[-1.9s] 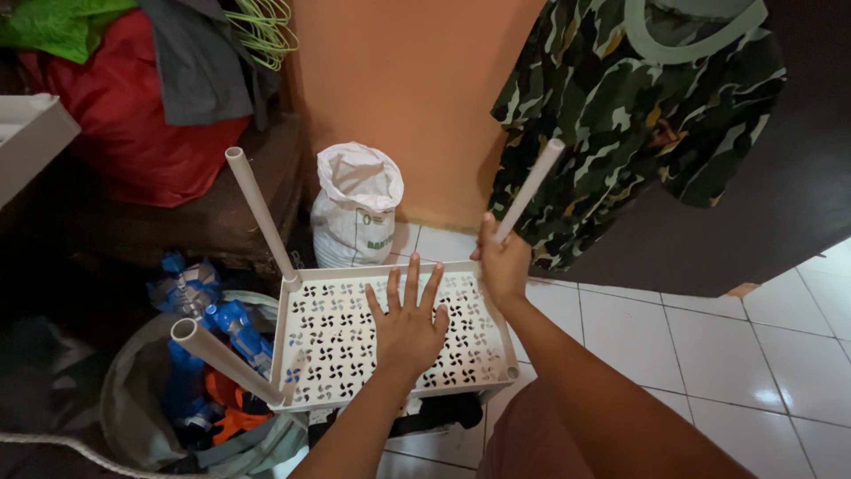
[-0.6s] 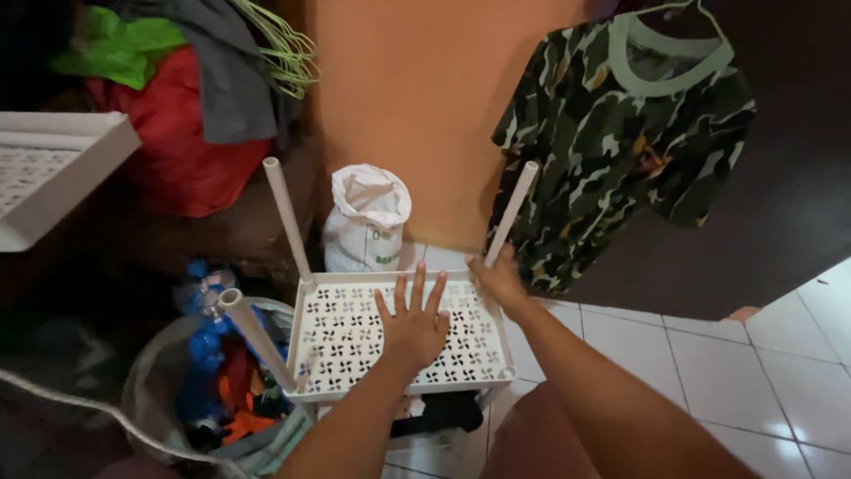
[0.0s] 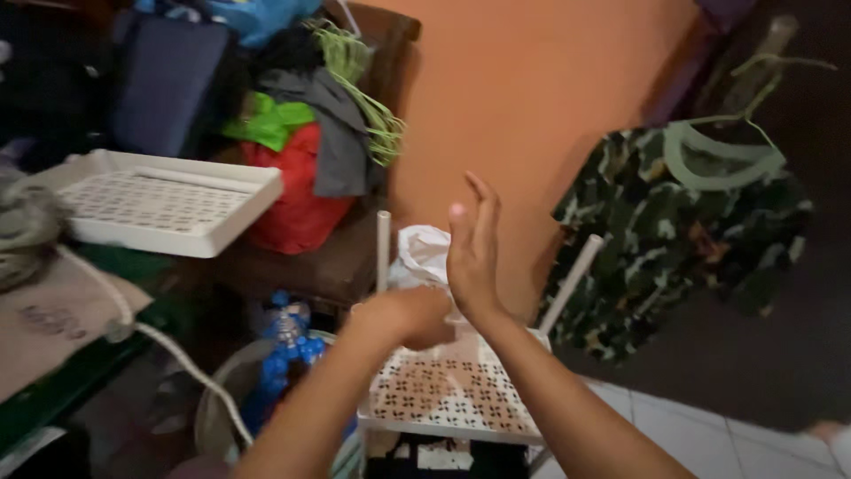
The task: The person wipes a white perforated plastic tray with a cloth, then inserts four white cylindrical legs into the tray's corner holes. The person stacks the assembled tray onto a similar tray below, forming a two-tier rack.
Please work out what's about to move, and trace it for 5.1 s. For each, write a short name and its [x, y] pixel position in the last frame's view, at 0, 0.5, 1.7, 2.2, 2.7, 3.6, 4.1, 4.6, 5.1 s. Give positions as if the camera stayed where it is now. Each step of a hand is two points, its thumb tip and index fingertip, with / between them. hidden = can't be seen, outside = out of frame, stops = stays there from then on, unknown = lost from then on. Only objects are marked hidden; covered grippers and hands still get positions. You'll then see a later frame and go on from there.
white plastic tube leg: [179, 177] [210, 169] [274, 87] [544, 186] [604, 321] [570, 335] [563, 344] [595, 357] [607, 370]
left hand: [458, 337]/[445, 320] [199, 183]/[206, 149] [278, 126]/[279, 98] [488, 312]/[508, 311] [536, 412]/[529, 379] [559, 426]/[544, 414] [558, 425]/[546, 415] [563, 426]/[551, 415] [563, 427]/[555, 419]
right hand: [458, 204]/[469, 174] [286, 197]/[273, 200] [394, 190]/[362, 195] [542, 192]/[527, 194] [598, 294]/[586, 325] [559, 313]/[555, 349] [549, 322]/[546, 358] [582, 329]/[573, 363] [591, 344]/[580, 375]

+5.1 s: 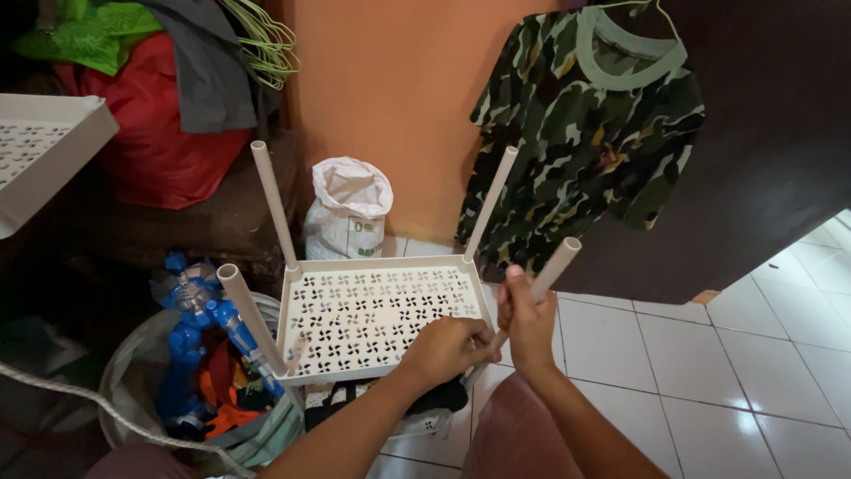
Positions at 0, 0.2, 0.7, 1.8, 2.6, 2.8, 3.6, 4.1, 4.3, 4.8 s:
white plastic tube leg: [535, 293] [529, 296] [530, 301] [533, 307] [516, 353] stops
white perforated plastic tray: [32, 153] [32, 153] [32, 153] [32, 153] [32, 153] [7, 134] [124, 30] [384, 119] [394, 139] [420, 142]
left hand: [495, 359]/[487, 351] [498, 358]/[487, 348] [488, 357]/[485, 343] [464, 372]/[475, 346] outside outside outside outside/[57, 144] [99, 161]/[183, 170] [197, 188]/[243, 188]
right hand: [516, 272]/[507, 305] [501, 286]/[502, 310] [510, 288]/[505, 309] [522, 293]/[544, 285] outside outside [109, 51]/[107, 75] [519, 199]/[477, 190] [553, 226]/[503, 218] [582, 224]/[563, 264]

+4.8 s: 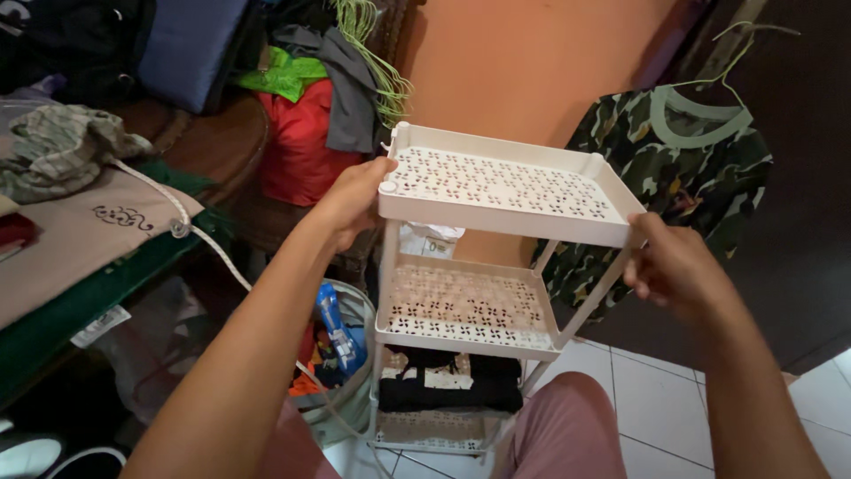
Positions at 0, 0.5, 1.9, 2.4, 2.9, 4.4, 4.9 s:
white perforated plastic tray: [503, 185] [507, 188] [506, 193] [509, 189] [508, 170] [566, 172] [562, 172]
white tiered plastic rack: [465, 307] [465, 307] [465, 307] [465, 307] [480, 283] [513, 275] [509, 276]
left hand: [392, 164]/[409, 172] [399, 166]/[414, 178] [402, 182]/[396, 170] [405, 180]/[428, 215] [447, 182]/[455, 197] [474, 141]/[478, 165] [474, 142]/[478, 161]
right hand: [640, 218]/[624, 253] [652, 212]/[608, 231] [645, 216]/[610, 231] [652, 216]/[619, 226] [624, 167]/[601, 171] [484, 135]/[465, 144] [486, 136]/[470, 131]

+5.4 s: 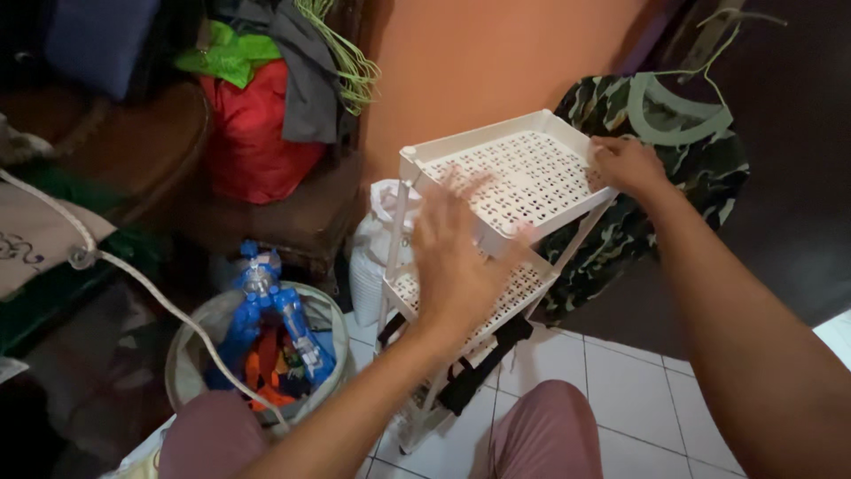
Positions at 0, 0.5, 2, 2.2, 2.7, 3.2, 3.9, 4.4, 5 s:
white perforated plastic tray: [512, 177] [481, 170] [481, 189] [487, 192] [493, 187] [478, 214] [485, 202] [483, 207] [470, 233]
white tiered plastic rack: [479, 293] [444, 283] [445, 298] [447, 297] [453, 295] [441, 318] [436, 313] stops
left hand: [519, 246]/[480, 194] [380, 192]/[365, 149] [405, 157]/[341, 129] [398, 163]/[352, 135] [395, 169]/[369, 169] [365, 216]/[333, 215] [442, 163]/[406, 127] [450, 162]/[408, 129] [185, 122]/[153, 132]
right hand: [599, 155]/[598, 146] [603, 183]/[600, 173] [597, 183]/[562, 193] [602, 185]/[569, 193] [613, 163]/[569, 176] [570, 179]/[571, 186] [499, 192]/[537, 174] [499, 197]/[534, 179] [240, 134]/[268, 172]

